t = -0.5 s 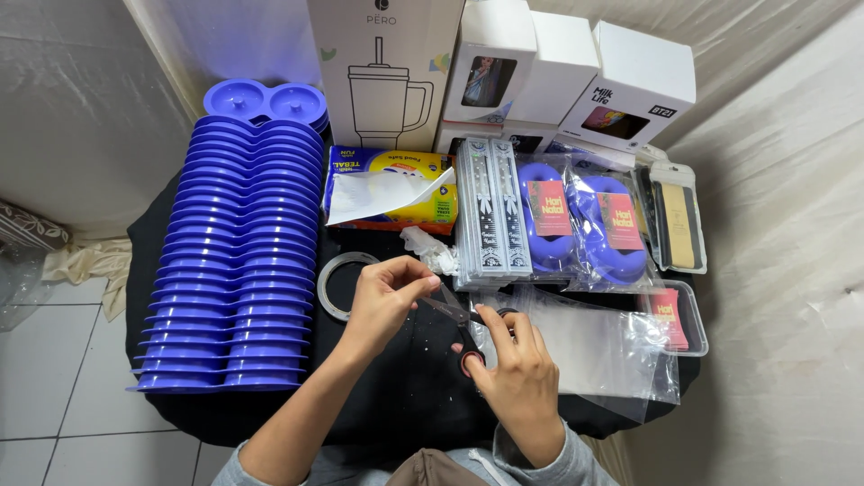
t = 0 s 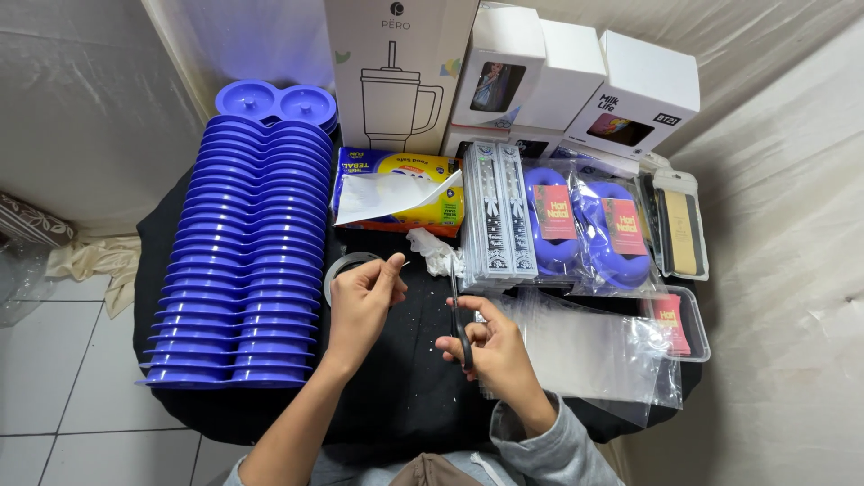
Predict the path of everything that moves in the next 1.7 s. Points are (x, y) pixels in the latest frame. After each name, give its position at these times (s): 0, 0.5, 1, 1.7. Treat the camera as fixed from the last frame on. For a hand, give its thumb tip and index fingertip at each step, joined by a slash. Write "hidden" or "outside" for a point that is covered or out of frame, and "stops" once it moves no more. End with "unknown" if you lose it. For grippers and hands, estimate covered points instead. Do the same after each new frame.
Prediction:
scissors with red and black handles: (459, 324) (416, 300) (375, 287) (367, 283)
left hand: (402, 256)/(402, 297) (413, 323)/(424, 311) (375, 295)/(366, 307) (381, 294)/(368, 297)
right hand: (437, 341)/(449, 303) (419, 334)/(416, 328) (423, 368)/(418, 357) (434, 387)/(429, 374)

